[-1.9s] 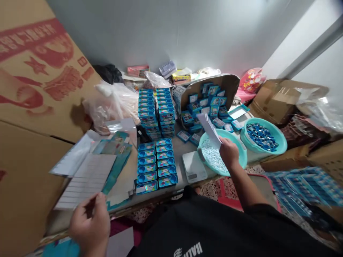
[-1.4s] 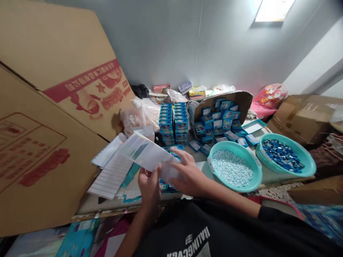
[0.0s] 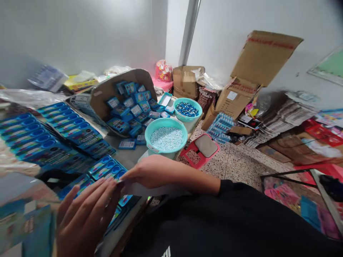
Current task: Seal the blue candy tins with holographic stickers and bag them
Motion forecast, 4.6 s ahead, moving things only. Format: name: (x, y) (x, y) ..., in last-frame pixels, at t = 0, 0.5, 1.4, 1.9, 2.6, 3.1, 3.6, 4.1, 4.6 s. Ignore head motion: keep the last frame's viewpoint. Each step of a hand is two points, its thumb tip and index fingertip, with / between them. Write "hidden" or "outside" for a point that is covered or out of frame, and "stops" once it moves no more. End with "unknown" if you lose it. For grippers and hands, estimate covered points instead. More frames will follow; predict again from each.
white-backed holographic sticker sheet: (150, 189) (148, 193) (149, 150) (149, 150) (149, 150) (147, 157) (149, 162) (127, 154) (125, 173)
small holographic sticker: hidden hidden (68, 239) (88, 223) (96, 217) (96, 217) (96, 217) hidden hidden
left hand: (117, 194)/(118, 186) (107, 217)/(117, 211) (57, 244)/(49, 256) (75, 229)/(77, 233) (86, 234)/(68, 243) (58, 231)/(45, 231) (79, 237)/(72, 234) (84, 219)/(80, 211) (84, 210)/(83, 194)
right hand: (132, 181)/(121, 184) (119, 194)/(109, 201) (72, 234)/(67, 222) (98, 211)/(96, 215) (115, 171)/(118, 168) (142, 144)/(141, 145) (143, 152)/(142, 152) (122, 150)/(121, 155) (88, 189)/(90, 197)

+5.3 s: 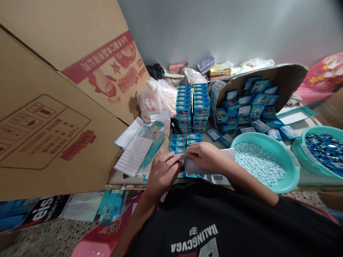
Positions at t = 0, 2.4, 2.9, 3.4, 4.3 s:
white-backed holographic sticker sheet: (206, 164) (179, 155) (182, 156) (176, 144) (189, 172)
right hand: (187, 154)/(186, 159) (190, 160)/(180, 160) (188, 144)/(191, 150) (172, 157)/(171, 151) (181, 167)/(185, 171)

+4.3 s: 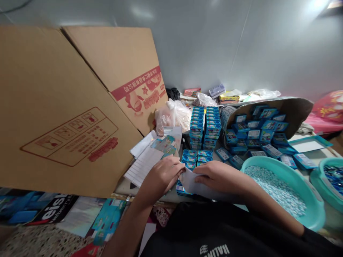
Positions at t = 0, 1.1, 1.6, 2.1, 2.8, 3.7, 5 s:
white-backed holographic sticker sheet: (204, 186) (214, 187) (219, 186) (217, 185) (227, 191) (227, 191) (228, 177)
left hand: (179, 172)/(185, 167) (193, 174)/(195, 179) (192, 174)/(202, 166) (196, 180)/(200, 178) (176, 164)/(170, 164) (181, 162)/(177, 164) (194, 162)/(200, 153)
right hand: (196, 180)/(199, 184) (209, 181)/(204, 180) (202, 169)/(201, 177) (202, 164)/(202, 172) (210, 162)/(210, 151) (186, 162)/(190, 164) (223, 174)/(212, 168)

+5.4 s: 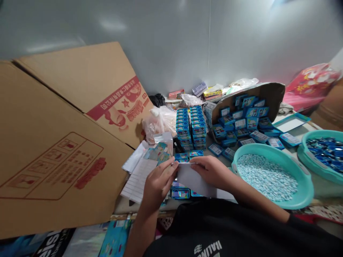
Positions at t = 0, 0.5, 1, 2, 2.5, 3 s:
white-backed holographic sticker sheet: (199, 181) (216, 160) (203, 158) stops
left hand: (174, 173)/(180, 162) (173, 166)/(170, 168) (171, 158)/(170, 160) (172, 159)/(171, 162) (170, 168)/(169, 168) unknown
right hand: (192, 166)/(189, 171) (215, 150)/(214, 154) (182, 161)/(179, 152) (180, 160)/(181, 159) (181, 161)/(185, 159) (213, 154)/(215, 152)

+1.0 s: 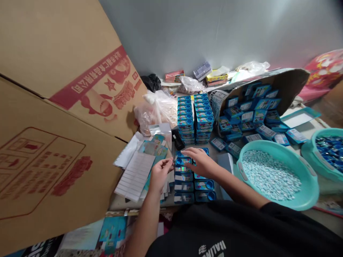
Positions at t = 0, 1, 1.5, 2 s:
left hand: (173, 160)/(172, 160) (173, 157)/(172, 160) (170, 166)/(168, 165) unknown
right hand: (186, 163)/(182, 151) (182, 159)/(183, 158) (183, 160)/(189, 158) (220, 153)/(221, 149)

